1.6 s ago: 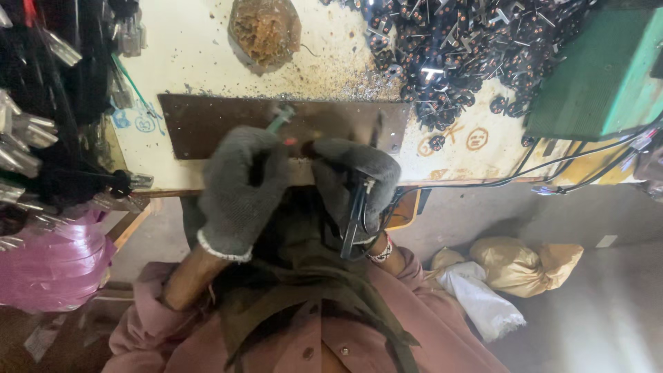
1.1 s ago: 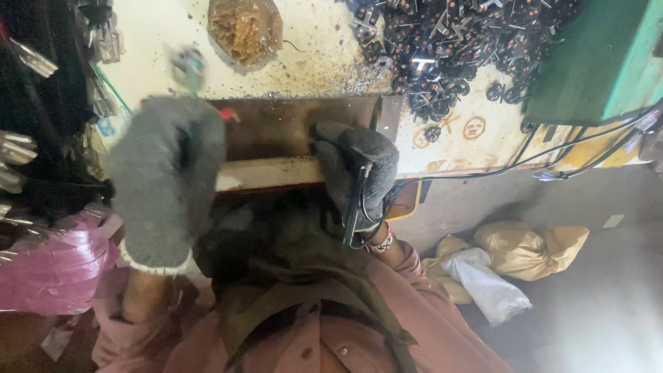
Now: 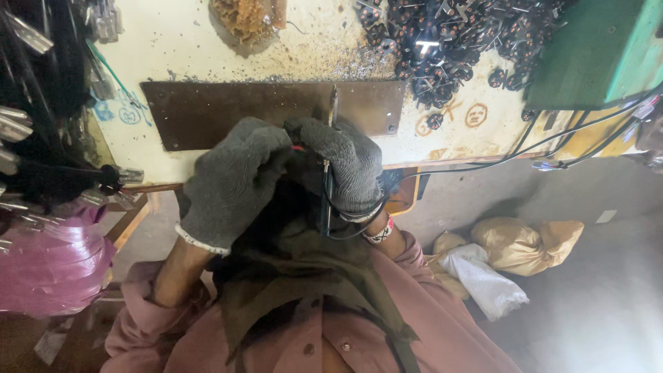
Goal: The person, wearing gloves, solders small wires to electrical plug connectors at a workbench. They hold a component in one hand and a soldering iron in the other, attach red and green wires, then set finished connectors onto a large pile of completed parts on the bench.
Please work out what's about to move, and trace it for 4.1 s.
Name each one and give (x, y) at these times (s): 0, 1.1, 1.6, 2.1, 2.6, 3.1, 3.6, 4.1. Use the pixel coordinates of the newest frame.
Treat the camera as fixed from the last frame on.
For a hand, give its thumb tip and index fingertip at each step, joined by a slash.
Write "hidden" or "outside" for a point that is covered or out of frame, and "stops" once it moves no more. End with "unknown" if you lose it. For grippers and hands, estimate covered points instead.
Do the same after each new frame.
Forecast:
soldering iron: (327, 166) (337, 202) (338, 193) (337, 193) (338, 195) (372, 187) (422, 94) (376, 153)
black cable with red and green wires: (290, 148) (281, 136) (283, 134) (283, 137) (281, 136) (283, 140) (238, 130) (240, 132)
left hand: (285, 156)/(286, 144) (286, 148)/(279, 140) (286, 140)/(279, 139) (284, 154)/(281, 144) (287, 158)/(285, 140) (283, 147)/(278, 148) (239, 141)/(236, 143) (235, 136)/(233, 140)
right hand: (290, 159)/(306, 134) (309, 192)/(315, 172) (309, 187)/(317, 168) (311, 186)/(322, 169) (314, 189)/(318, 171) (333, 182)/(336, 168) (374, 59)/(394, 44) (326, 122)/(355, 106)

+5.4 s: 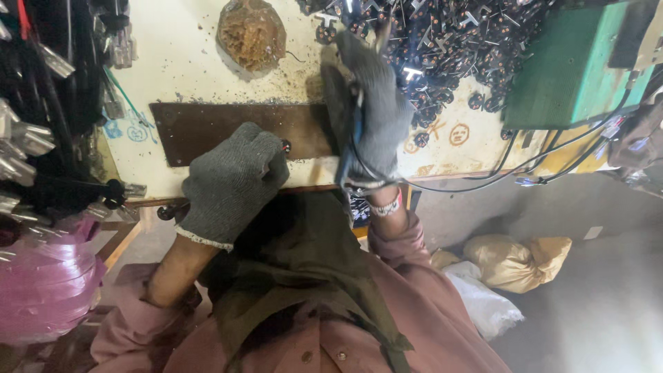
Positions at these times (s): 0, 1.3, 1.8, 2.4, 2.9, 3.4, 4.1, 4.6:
soldering iron: (359, 109) (383, 177) (360, 174) (364, 172) (337, 189) (346, 186) (345, 188) (352, 185)
black cable with red and green wires: (280, 148) (379, 48) hidden hidden hidden hidden hidden hidden
black cable with red and green wires: hidden hidden hidden hidden (262, 177) (267, 175) (281, 182) (285, 179)
left hand: (276, 149)/(274, 157) (333, 61)/(307, 54) unknown
right hand: (330, 82)/(352, 61) (366, 150)/(355, 158) (336, 148)/(327, 147) (340, 147)/(339, 144) (306, 164)/(314, 149) (289, 180)/(290, 166) (291, 186)/(296, 169) (302, 178)/(306, 165)

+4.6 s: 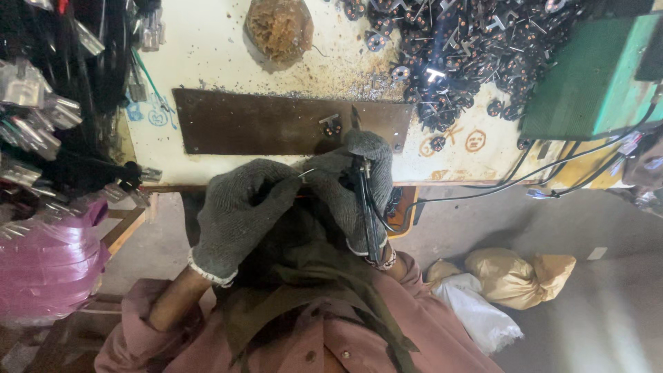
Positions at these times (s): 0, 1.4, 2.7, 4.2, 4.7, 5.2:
soldering iron: (364, 186) (364, 194) (359, 194) (366, 184) (396, 201) (360, 175)
black cable with red and green wires: (298, 176) (296, 144) (300, 141) (298, 141) (292, 148) (294, 145)
round black connector with metal tab: (331, 125) (331, 125) (331, 125) (331, 125) (310, 134) (314, 132)
left hand: (293, 187)/(290, 176) (304, 155)/(297, 153) (311, 147)/(305, 138) (308, 149)/(306, 139) (298, 152)/(291, 153) (301, 146)/(288, 152)
right hand: (314, 177)/(319, 164) (342, 183)/(345, 168) (334, 182)/(342, 171) (347, 172)/(352, 162) (376, 171)/(378, 164) (325, 151)/(343, 141)

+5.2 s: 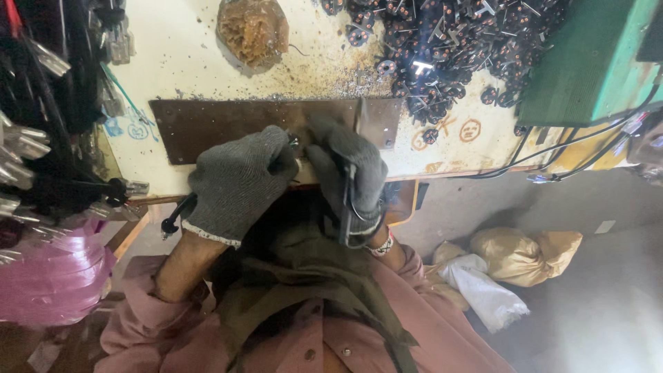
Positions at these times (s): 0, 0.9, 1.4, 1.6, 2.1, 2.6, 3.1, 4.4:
soldering iron: (350, 174) (352, 187) (361, 178) (364, 184) (363, 175) (334, 177) (327, 176) (333, 171)
black cable with red and green wires: (282, 147) (275, 159) (284, 162) (258, 140) (199, 74) (283, 154) (287, 150) (286, 144)
round black connector with metal tab: (293, 140) (282, 138) (286, 140) (258, 121) (192, 43) (292, 147) hidden (294, 144)
left hand: (288, 147)/(275, 155) (279, 178)/(279, 165) (288, 179)/(287, 169) (275, 146)/(264, 141) (232, 77)/(216, 88) (271, 164)/(270, 153) (282, 158)/(277, 148) (282, 152)/(278, 147)
right hand: (313, 150)/(331, 140) (301, 172)/(300, 162) (310, 174)/(320, 158) (325, 162)/(334, 147) (326, 143)/(326, 131) (299, 161)/(304, 142) (296, 165)/(302, 139) (295, 169)/(308, 142)

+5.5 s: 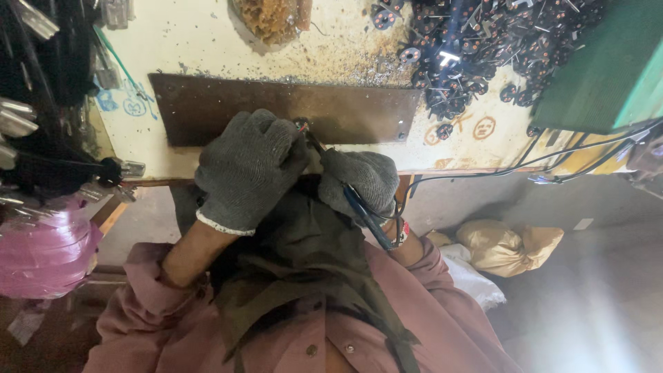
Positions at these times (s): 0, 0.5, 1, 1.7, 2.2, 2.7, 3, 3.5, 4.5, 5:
soldering iron: (347, 190) (354, 185) (352, 189) (349, 190) (354, 187) (350, 182) (350, 183) (388, 175) (416, 143) (386, 191)
black cable with red and green wires: (293, 127) (301, 130) (300, 128) (300, 128) (300, 127) (300, 127) (300, 126) (299, 125) (254, 123) (253, 123)
round black connector with metal tab: (302, 124) (309, 127) (306, 125) (305, 124) (307, 124) (306, 123) (305, 123) (305, 124) (259, 119) (259, 120)
round black connector with metal tab: hidden hidden hidden hidden hidden hidden hidden hidden (367, 88) (348, 128)
left hand: (300, 137)/(292, 137) (300, 138)/(290, 134) (301, 143)/(293, 130) (302, 151)/(293, 131) (303, 148)/(292, 130) (302, 138)/(292, 131) (303, 137)/(293, 131) (298, 134)/(292, 127) (241, 126)/(244, 134) (244, 125)/(246, 128)
right hand: (322, 178)/(330, 164) (326, 171)/(333, 159) (325, 181)/(335, 164) (325, 182)/(334, 166) (327, 180)/(333, 161) (322, 171)/(328, 154) (322, 174)/(330, 156) (365, 160)/(367, 144) (380, 94)/(428, 77) (363, 146)/(375, 135)

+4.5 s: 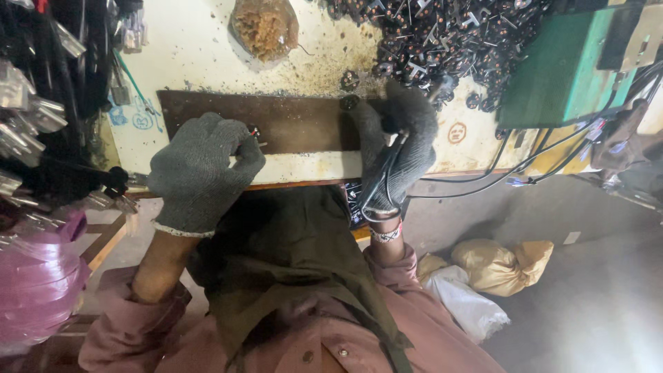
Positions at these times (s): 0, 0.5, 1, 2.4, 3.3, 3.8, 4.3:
soldering iron: (396, 145) (374, 192) (366, 161) (335, 177) (398, 170) stops
black cable with red and green wires: (250, 135) (249, 135) (249, 135) (295, 146) (325, 39) (341, 47) hidden
round black connector with metal tab: (254, 132) (254, 132) (253, 133) (301, 146) (409, 63) (396, 68) hidden
round black connector with metal tab: (349, 103) (335, 140) (327, 127) (323, 118) stops
left hand: (238, 139)/(241, 144) (240, 138)/(243, 139) (242, 138)/(241, 144) (294, 160)/(287, 141) (314, 95)/(312, 66) (311, 73)/(313, 58) (430, 14)/outside
right hand: (361, 105)/(400, 87) (349, 153)/(359, 142) (326, 143)/(346, 115) (315, 164)/(310, 148) (394, 136)/(365, 129) (401, 141)/(376, 127) (400, 138)/(397, 118)

